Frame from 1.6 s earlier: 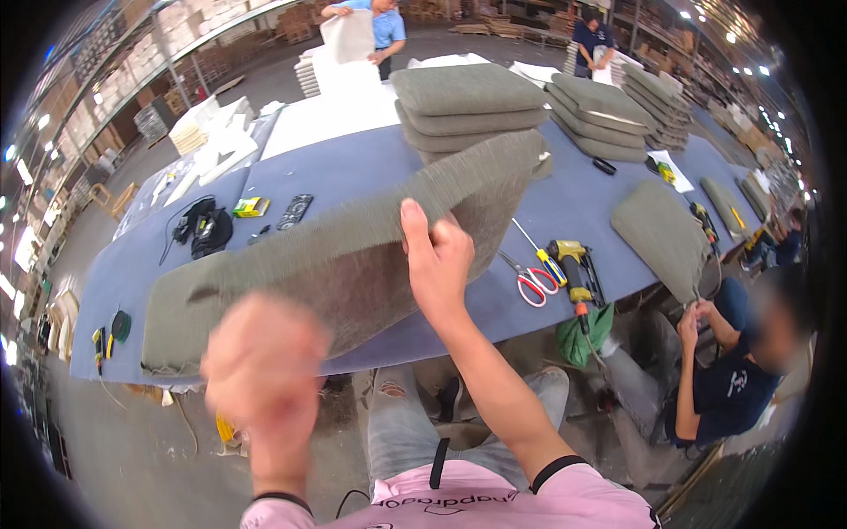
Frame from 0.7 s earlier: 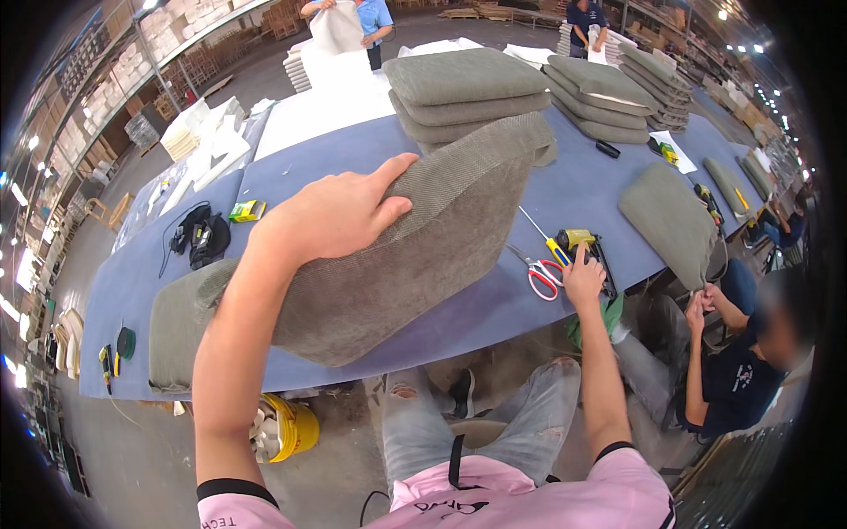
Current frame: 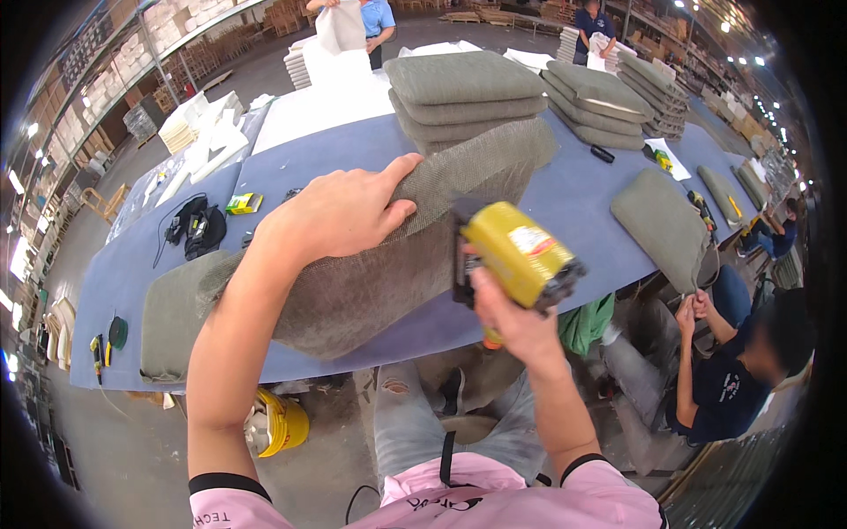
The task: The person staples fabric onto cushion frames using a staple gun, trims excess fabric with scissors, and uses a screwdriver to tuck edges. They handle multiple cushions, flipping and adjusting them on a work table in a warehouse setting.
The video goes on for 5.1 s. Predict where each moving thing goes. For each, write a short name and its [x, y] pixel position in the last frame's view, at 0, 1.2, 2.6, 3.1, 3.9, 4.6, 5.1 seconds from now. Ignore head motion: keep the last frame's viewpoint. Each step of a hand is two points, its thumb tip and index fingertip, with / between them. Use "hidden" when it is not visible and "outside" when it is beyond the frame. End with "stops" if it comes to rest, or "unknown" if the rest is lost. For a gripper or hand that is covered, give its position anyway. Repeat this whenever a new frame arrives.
gray-green fabric cushion: [390, 251] [306, 239] [413, 320] [413, 320] [414, 318] [409, 336] [414, 335]
yellow and black pneumatic staple gun: [513, 264] [589, 254] stops
red and white scissors: [534, 272] [534, 272] [457, 418] [459, 402] [449, 404] [461, 475] [432, 475]
left hand: [402, 208]/[408, 162] [240, 241]/[224, 231] [397, 423]/[398, 412] [393, 420]/[402, 424] [394, 421]/[400, 427] [392, 447]/[397, 464] [389, 449]/[388, 464]
right hand: [468, 285]/[470, 265] [564, 260]/[575, 242] [444, 437]/[453, 410] [449, 421]/[458, 397] [439, 420]/[454, 398] [435, 478]/[457, 488] [411, 474]/[429, 493]

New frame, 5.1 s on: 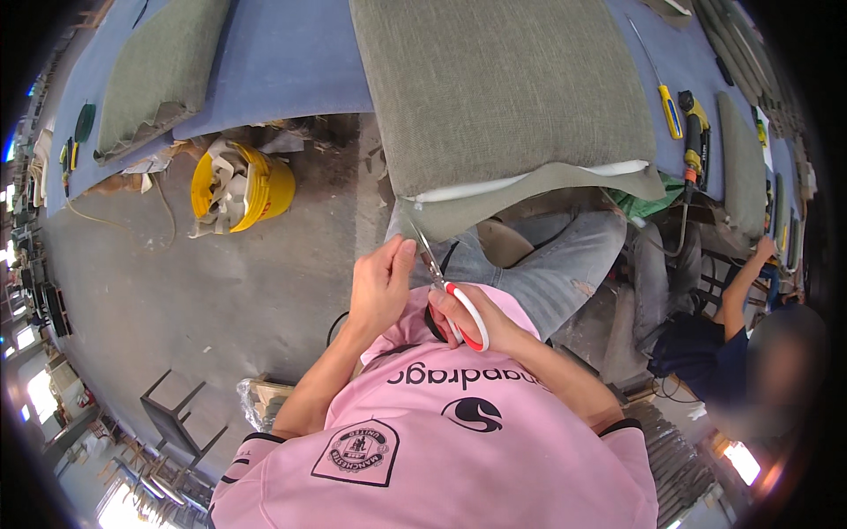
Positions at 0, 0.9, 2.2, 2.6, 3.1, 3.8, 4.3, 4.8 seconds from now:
gray-green fabric cushion: [503, 86] [503, 84] [504, 70] [542, 54] [537, 56] [526, 53] [525, 51] [503, 61]
red and white scissors: [449, 294] [443, 274] [594, 257] [589, 270] [495, 275] [500, 240] [511, 234] [516, 277]
left hand: [410, 243]/[399, 265] [390, 200]/[385, 199] [371, 167]/[363, 151] [478, 127]/[460, 133] [557, 176]/[528, 178] [554, 183]/[524, 179] [546, 191]/[519, 189] [487, 221]/[465, 219]
right hand: [431, 290]/[442, 322] [427, 281]/[446, 299] [576, 256]/[571, 262] [583, 260]/[564, 269] [490, 272]/[461, 286] [498, 231]/[468, 250] [505, 218]/[482, 240] [504, 276]/[508, 290]

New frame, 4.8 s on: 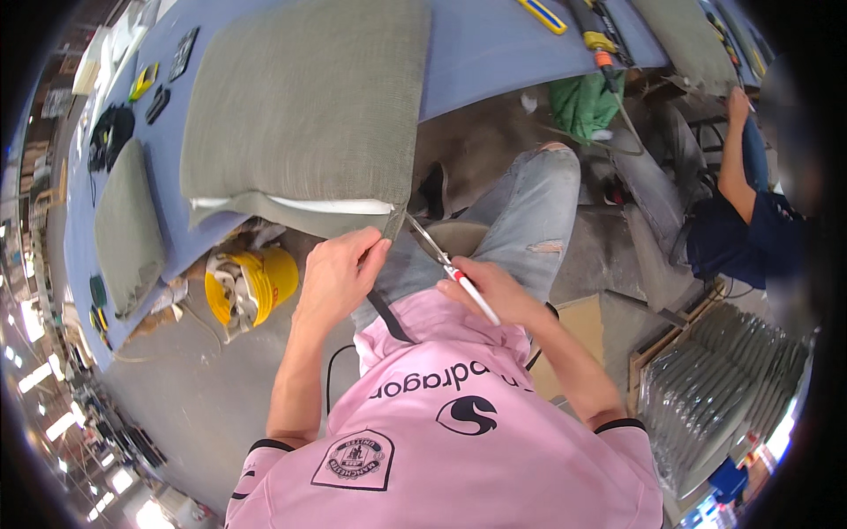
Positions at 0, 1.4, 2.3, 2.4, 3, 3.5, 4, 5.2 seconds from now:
red and white scissors: [457, 275] [477, 261] [463, 270] [459, 266] [471, 227] [479, 233] [487, 245] [485, 224]
left hand: [385, 246]/[366, 255] [380, 233]/[391, 219] [384, 217]/[387, 220] [381, 217]/[384, 222] [389, 219]/[389, 227] [374, 237]/[374, 239] [378, 226]/[386, 235] [393, 214]/[399, 226]
right hand: [439, 282]/[461, 289] [466, 274]/[488, 276] [446, 285]/[479, 284] [445, 282]/[478, 281] [457, 246]/[491, 228] [465, 254]/[506, 249] [472, 270]/[512, 257] [467, 247]/[513, 239]

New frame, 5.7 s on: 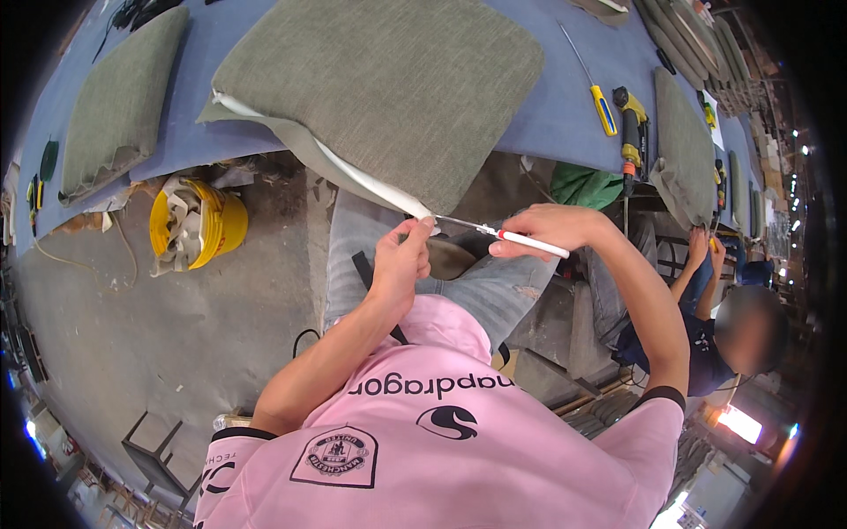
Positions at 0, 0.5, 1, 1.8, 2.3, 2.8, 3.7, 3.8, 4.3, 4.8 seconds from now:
gray-green fabric cushion: [380, 95] [375, 81] [375, 81] [380, 87] outside [455, 13] [469, 37] [469, 37] [462, 57] [478, 87]
red and white scissors: [506, 235] [490, 219] [583, 158] [585, 125] stops
left hand: [430, 219]/[426, 231] [433, 223]/[430, 231] [221, 213]/[212, 201] outside/[201, 85] [663, 73]/[714, 94] [709, 111]/[742, 87] [724, 193]/[753, 187] [723, 193]/[751, 188] [719, 209]/[755, 205] [737, 197]/[752, 147]
right hand: [490, 254]/[530, 256] [482, 241]/[497, 239] [583, 175]/[584, 163] [594, 129]/[657, 86] [644, 73]/[680, 52] [705, 134]/[725, 119] [701, 182]/[726, 171] [704, 183]/[728, 172] [705, 195]/[723, 191] [711, 229]/[741, 182]

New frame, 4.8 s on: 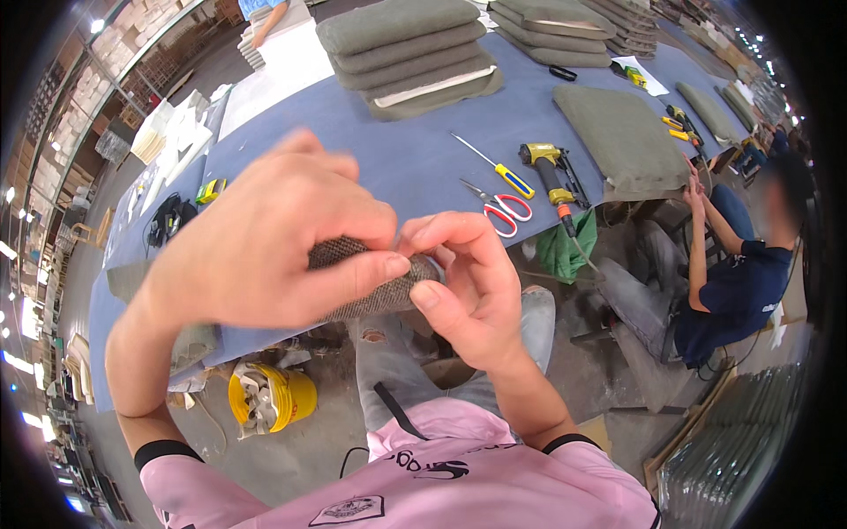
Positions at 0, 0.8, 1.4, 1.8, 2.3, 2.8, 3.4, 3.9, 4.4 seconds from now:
gray-green fabric cushion: [324, 284] [303, 280] [315, 252] [323, 263] [305, 245] [311, 246] [327, 242] [325, 247] [337, 248]
yellow and blue screwdriver: [503, 172] [503, 172] [503, 172] [501, 176] [486, 146] [629, 168] [610, 60] [450, 76] outside
left hand: [384, 271]/[331, 260] [382, 215]/[315, 232] [334, 147]/[323, 154] [351, 181]/[312, 196] [385, 143]/[367, 165] [401, 145]/[389, 175] [417, 138]/[424, 170] [420, 141]/[432, 174] [431, 150]/[441, 186]
right hand: [413, 293]/[412, 243] [386, 278]/[407, 218] [384, 183]/[397, 176] [465, 179]/[483, 169] [512, 129]/[513, 125] [714, 195]/[674, 164] [728, 61]/[633, 1] outside unknown

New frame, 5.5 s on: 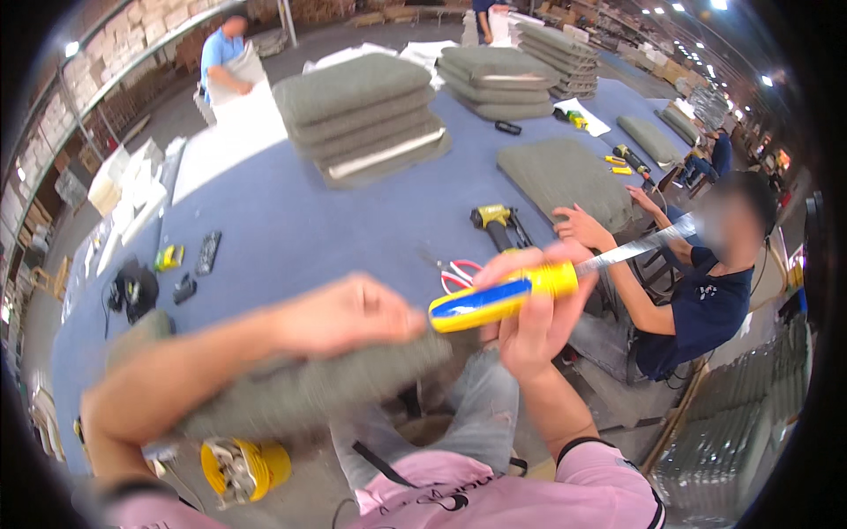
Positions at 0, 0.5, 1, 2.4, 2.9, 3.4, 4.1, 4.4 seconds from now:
gray-green fabric cushion: [318, 386] [318, 364] [301, 371] [311, 362] [317, 371] [314, 378] [214, 345] [190, 347]
yellow and black pneumatic staple gun: [500, 227] [508, 230] [499, 225] [442, 346] [495, 229] [469, 225] hidden hidden
yellow and blue screwdriver: [543, 283] [445, 226] [445, 226] [445, 226] [445, 226] [445, 226] hidden hidden
left hand: [423, 332]/[414, 353] [435, 364]/[419, 362] [416, 324]/[406, 329] [414, 321]/[404, 326] [256, 439]/[250, 419] [270, 433]/[232, 425] [243, 366]/[187, 345] [195, 372]/[171, 363]
right hand: [544, 274]/[549, 234] [482, 237]/[494, 218] [495, 232]/[511, 214] [443, 362]/[451, 340] [465, 248]/[474, 228] [442, 266]/[417, 256] [202, 384]/[179, 335] [169, 333]/[172, 316]

